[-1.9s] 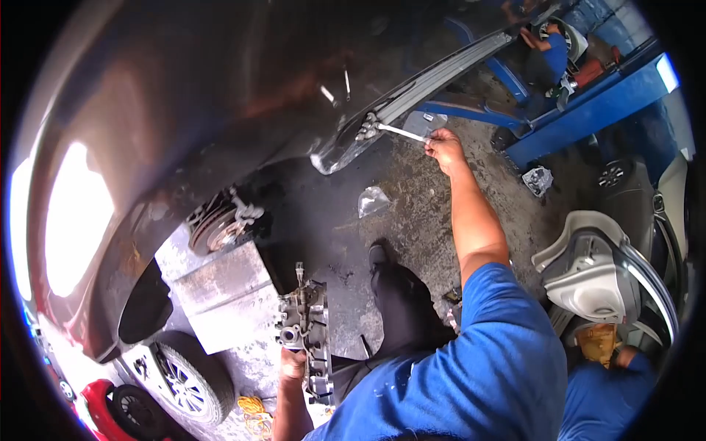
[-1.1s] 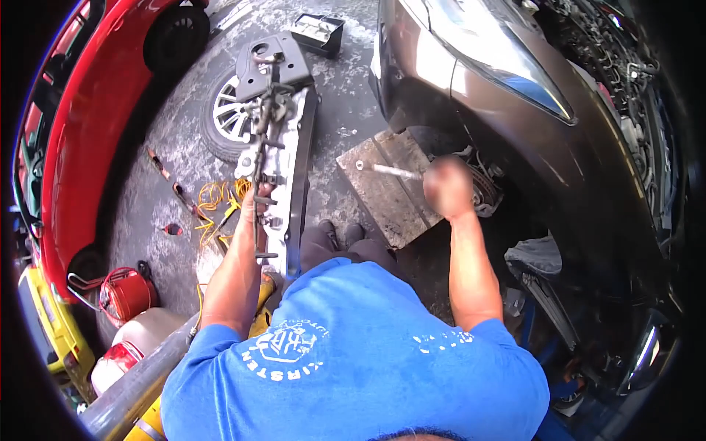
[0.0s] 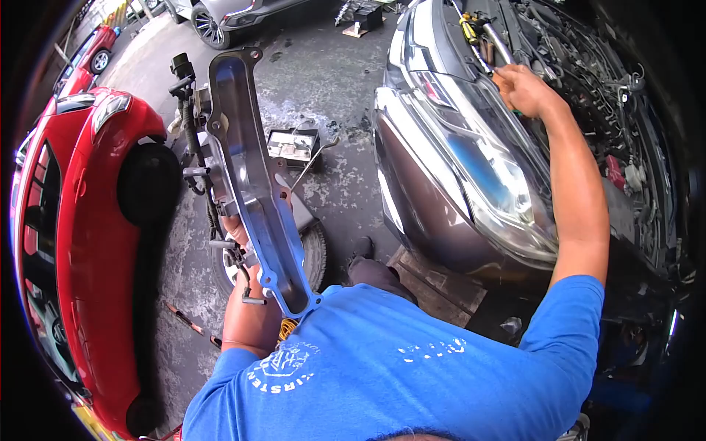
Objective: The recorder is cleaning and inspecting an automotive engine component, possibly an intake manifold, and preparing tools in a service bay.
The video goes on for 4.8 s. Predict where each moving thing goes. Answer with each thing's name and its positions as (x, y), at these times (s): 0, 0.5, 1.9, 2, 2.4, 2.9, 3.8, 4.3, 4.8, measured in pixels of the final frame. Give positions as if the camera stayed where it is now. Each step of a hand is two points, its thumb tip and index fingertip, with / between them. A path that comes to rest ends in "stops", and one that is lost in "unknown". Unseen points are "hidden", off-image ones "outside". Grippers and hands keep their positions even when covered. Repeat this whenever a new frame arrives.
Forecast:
metal intake manifold with attached pipes: (245, 187) (293, 55) outside outside outside outside outside outside outside
silver wrench: (308, 169) (353, 57) hidden hidden hidden hidden hidden outside outside
orange rag with green scouring pad: (505, 88) (392, 35) outside outside outside outside outside outside outside
left hand: (222, 216)/(264, 182) (255, 49)/(305, 37) outside outside outside outside outside outside outside
right hand: (506, 88)/(497, 78) (404, 40)/(392, 23) outside outside outside outside outside outside outside

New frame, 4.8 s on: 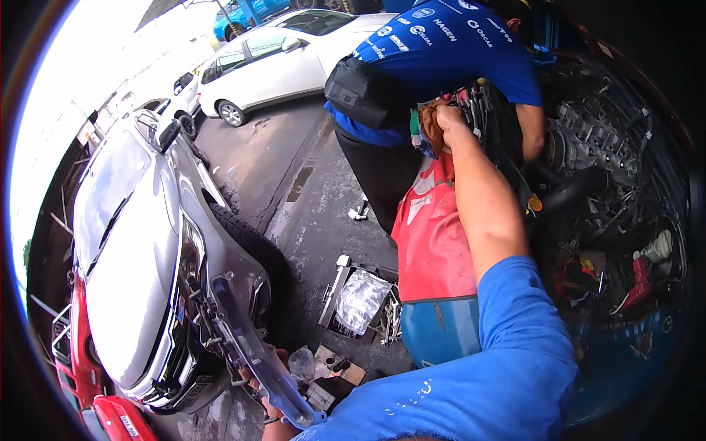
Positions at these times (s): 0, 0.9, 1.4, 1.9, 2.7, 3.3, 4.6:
metal intake manifold with attached pipes: (248, 351) (307, 271) (310, 267) (322, 281) hidden hidden hidden
silver wrench: (384, 240) (357, 295) (353, 293) hidden hidden (350, 296) (385, 277)
orange rag with green scouring pad: (430, 130) (407, 319) (403, 312) (388, 318) (416, 292) (391, 313) (369, 313)
left hand: (251, 343)/(268, 324) (294, 268)/(322, 256) (290, 257)/(316, 243) (265, 261)/(287, 242) unknown
right hand: (469, 107)/(465, 108) (390, 302)/(392, 294) (376, 307)/(378, 300) (363, 307)/(361, 300) (395, 257)/(389, 262) (371, 307)/(376, 301) (374, 273)/(367, 274)

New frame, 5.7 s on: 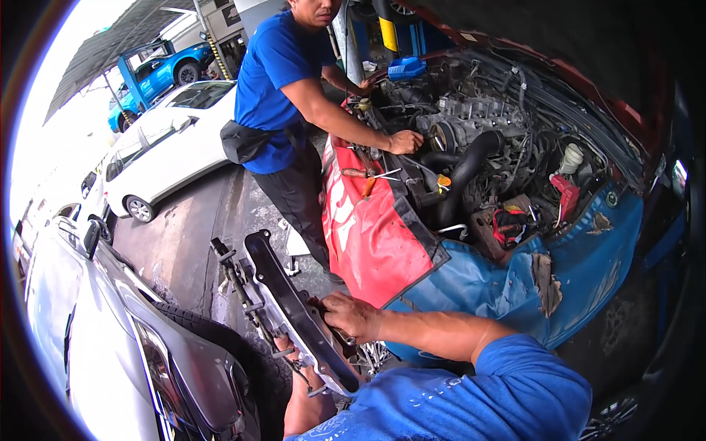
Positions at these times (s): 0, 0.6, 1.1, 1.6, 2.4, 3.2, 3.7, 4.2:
metal intake manifold with attached pipes: hidden hidden (287, 315) (293, 311) stops
right hand: (334, 331)/(326, 320) (345, 341)/(337, 337) (350, 313)/(339, 306) (307, 314)/(298, 305) (309, 319)/(305, 311) (333, 344)/(328, 338) (328, 346)/(331, 335) (327, 347)/(331, 335)

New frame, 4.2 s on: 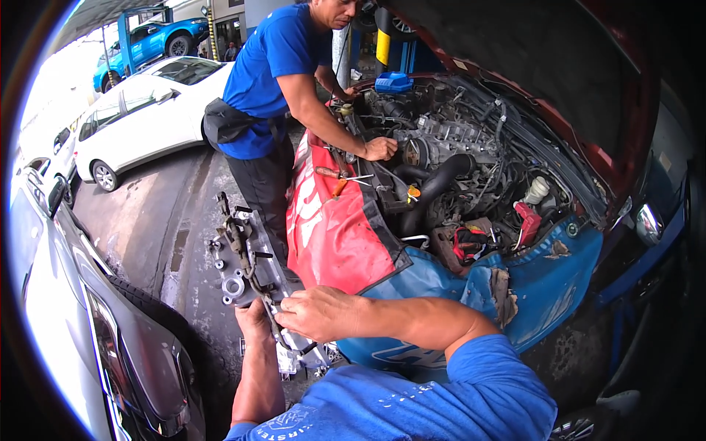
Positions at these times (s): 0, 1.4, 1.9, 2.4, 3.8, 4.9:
left hand: (262, 294)/(258, 282) (257, 295)/(256, 287) (254, 292)/(255, 284) (256, 291)/(257, 287) (267, 293)/(264, 286) (269, 310)/(275, 297)
right hand: (289, 332)/(293, 319) (282, 330)/(288, 319) (281, 325)/(291, 317) (285, 319)/(292, 314) (291, 322)/(294, 319) (292, 296)/(284, 299)

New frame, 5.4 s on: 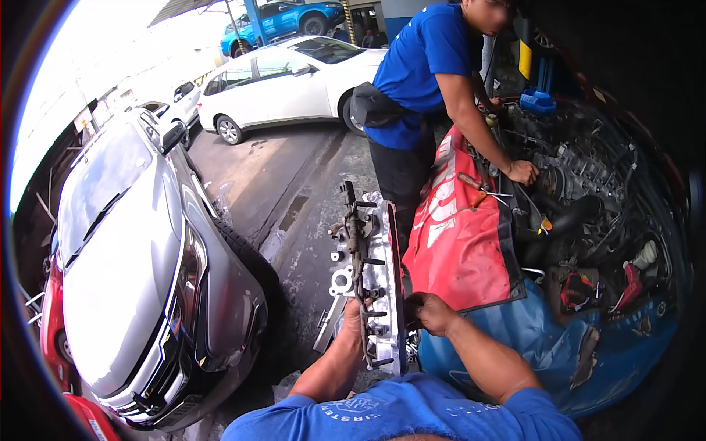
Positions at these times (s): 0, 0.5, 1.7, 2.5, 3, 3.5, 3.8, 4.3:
metal intake manifold with attached pipes: (372, 281) (379, 286) (367, 293) (362, 284) (369, 287) (381, 287) (390, 290) (383, 289)
silver wrench: hidden hidden hidden (445, 265) (391, 241) (406, 241) stops
left hand: (374, 299)/(385, 288) (382, 303)/(387, 290) (369, 318)/(383, 305) (360, 315)/(370, 296) (367, 311)/(371, 287) (375, 313)/(379, 283) (386, 315)/(390, 288) (379, 316)/(387, 291)
right hand: (403, 306)/(400, 307) (399, 313)/(394, 310) (396, 290)/(397, 285) (443, 258)/(431, 251) (394, 244)/(395, 234) (408, 245)/(415, 235) (416, 247)/(425, 238) (412, 249)/(419, 242)

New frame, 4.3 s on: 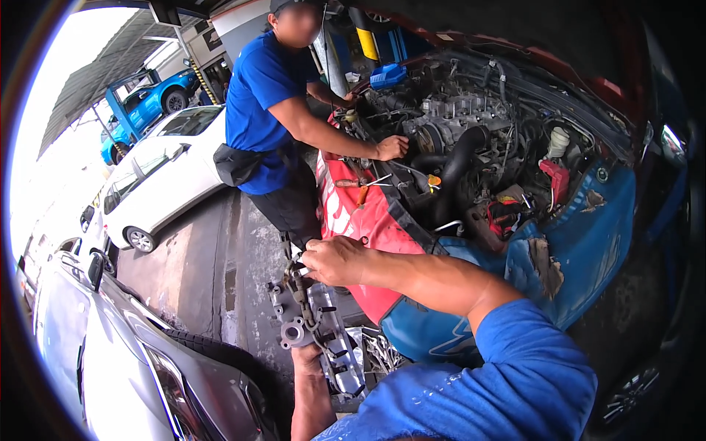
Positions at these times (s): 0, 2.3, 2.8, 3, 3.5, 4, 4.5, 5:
left hand: (326, 344)/(320, 319) (326, 343)/(317, 317) (322, 344)/(311, 322) (321, 343)/(312, 322) (318, 341)/(304, 321) (323, 339)/(309, 320) (324, 342)/(311, 322) (318, 335)/(309, 314)
right hand: (312, 276)/(313, 266) (318, 265)/(318, 262) (311, 272)/(306, 267) (313, 268)/(309, 262) (308, 266)/(311, 259) (311, 266)/(329, 263) (311, 267)/(332, 268) (330, 297)/(331, 293)

